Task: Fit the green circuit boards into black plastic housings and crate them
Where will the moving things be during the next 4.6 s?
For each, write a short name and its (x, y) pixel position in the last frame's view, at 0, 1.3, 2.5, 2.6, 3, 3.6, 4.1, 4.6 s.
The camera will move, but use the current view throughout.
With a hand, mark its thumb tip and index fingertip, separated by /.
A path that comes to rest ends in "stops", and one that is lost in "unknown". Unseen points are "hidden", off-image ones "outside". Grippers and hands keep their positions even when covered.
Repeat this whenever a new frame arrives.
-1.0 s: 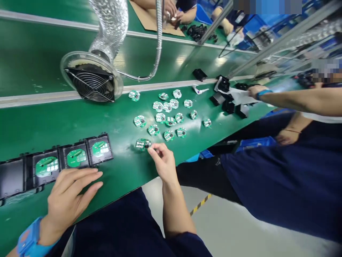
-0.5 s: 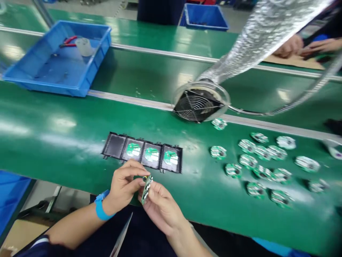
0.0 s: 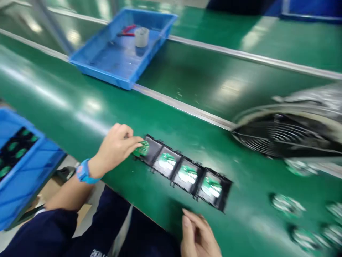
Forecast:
green circuit board: (141, 148) (156, 144) (145, 163) (145, 163) (151, 152) (162, 122) stops
black plastic housing: (150, 151) (150, 151) (150, 151) (150, 151) (149, 150) (161, 121) stops
black housing with green board: (167, 163) (167, 163) (167, 163) (167, 163) (165, 157) (169, 122) stops
black housing with green board: (188, 176) (188, 176) (188, 176) (188, 176) (186, 169) (191, 134) stops
black housing with green board: (213, 189) (213, 189) (213, 189) (213, 189) (213, 182) (215, 143) stops
left hand: (141, 145)/(142, 140) (143, 178)/(147, 148) (156, 184)/(157, 142) (156, 188)/(156, 146) (155, 166)/(152, 138) (158, 137)/(141, 106) (182, 242)/(208, 238) (198, 233)/(206, 224)
right hand: (185, 221)/(185, 218) (148, 186)/(162, 163) unknown

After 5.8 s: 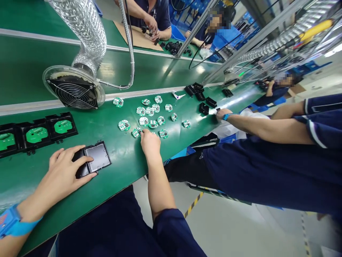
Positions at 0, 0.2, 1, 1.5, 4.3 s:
green circuit board: (137, 133) (134, 132) (81, 201) (54, 195) outside
black plastic housing: (80, 163) (78, 163) outside stops
left hand: (94, 170)/(92, 159) (91, 168)/(87, 150) (76, 196)/(79, 188) (46, 192)/(43, 188) outside
right hand: (142, 133)/(143, 133) (139, 134)/(140, 133) (82, 197)/(85, 199) (62, 214)/(59, 219) (73, 218)/(67, 220)

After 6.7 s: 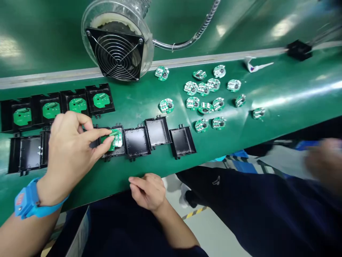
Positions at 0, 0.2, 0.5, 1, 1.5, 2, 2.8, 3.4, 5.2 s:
green circuit board: (113, 139) (114, 141) (115, 140) (115, 140) (112, 141) (114, 140) (108, 145) stops
black plastic housing: (26, 153) (26, 153) (26, 153) (26, 153) (26, 153) (26, 153) outside outside outside
white wiping cloth: hidden hidden hidden hidden hidden hidden hidden (174, 247) outside
left hand: (110, 135)/(109, 133) (111, 137)/(109, 135) (112, 137)/(111, 135) (111, 138)/(110, 136) (109, 160)/(104, 143) (113, 161)/(112, 144) (40, 181)/(36, 170) (19, 185)/(28, 175) outside
right hand: (134, 186)/(130, 180) (135, 183)/(130, 178) (135, 182)/(130, 177) (134, 182)/(130, 176) (117, 175)/(125, 151) (105, 170)/(120, 141) (97, 181)/(98, 175) (87, 191)/(88, 183) unknown

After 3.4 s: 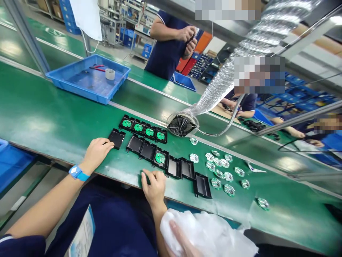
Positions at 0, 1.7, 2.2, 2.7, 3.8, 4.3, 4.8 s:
black plastic housing: (116, 138) (116, 135) (115, 135) (116, 165) (120, 169) stops
white wiping cloth: (206, 234) (122, 201) (127, 177) (130, 194) (129, 191) (135, 189) (158, 187)
left hand: (114, 146)/(115, 145) (115, 191)/(128, 182) (113, 146)/(117, 127) (113, 179)/(115, 155) (125, 179)/(118, 166) (123, 180)/(117, 164) (122, 180)/(112, 154)

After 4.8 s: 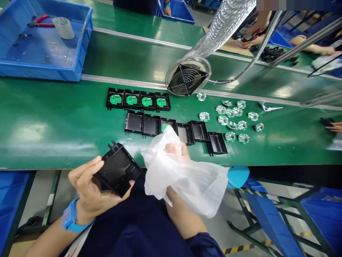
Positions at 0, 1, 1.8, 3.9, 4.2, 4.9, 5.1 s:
black plastic housing: (118, 170) (115, 169) hidden (93, 165) (108, 185) (105, 176) (107, 179)
white wiping cloth: (174, 171) (145, 182) (129, 182) hidden (135, 143) (128, 161) (124, 155)
left hand: (129, 176)/(102, 159) (128, 173)/(108, 176) unknown
right hand: (169, 147)/(166, 143) (126, 157)/(126, 153) (125, 162)/(122, 153) unknown

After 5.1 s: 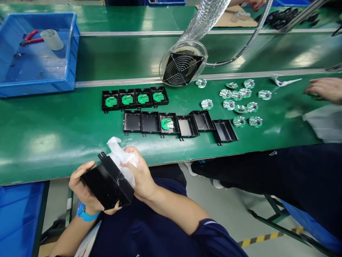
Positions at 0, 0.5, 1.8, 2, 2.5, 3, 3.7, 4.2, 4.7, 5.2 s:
black plastic housing: (108, 184) (104, 180) (103, 184) (105, 183) (111, 181) (89, 134) stops
black plastic housing: (133, 121) (133, 121) (133, 121) (133, 121) (133, 121) (133, 121) (132, 122) (124, 134) (120, 150) (124, 151)
white wiping cloth: (123, 158) (128, 159) (138, 151) (127, 156) (135, 159) (157, 153) (171, 161) (173, 158) (159, 159) (141, 160)
left hand: (124, 199)/(90, 171) (123, 199)/(91, 170) (105, 171)/(83, 185) (103, 175)/(82, 197) (117, 178)/(99, 190) (98, 143)/(77, 122) (131, 135)/(128, 109) (129, 146)/(117, 116) (136, 162)/(112, 129) (133, 164)/(121, 145)
right hand: (120, 163)/(128, 154) (117, 175)/(124, 156) (134, 161)/(134, 142) (123, 176)/(128, 148) (128, 178)/(127, 156) (156, 144)/(149, 149) (170, 156)/(169, 156) (170, 155)/(169, 151) unknown

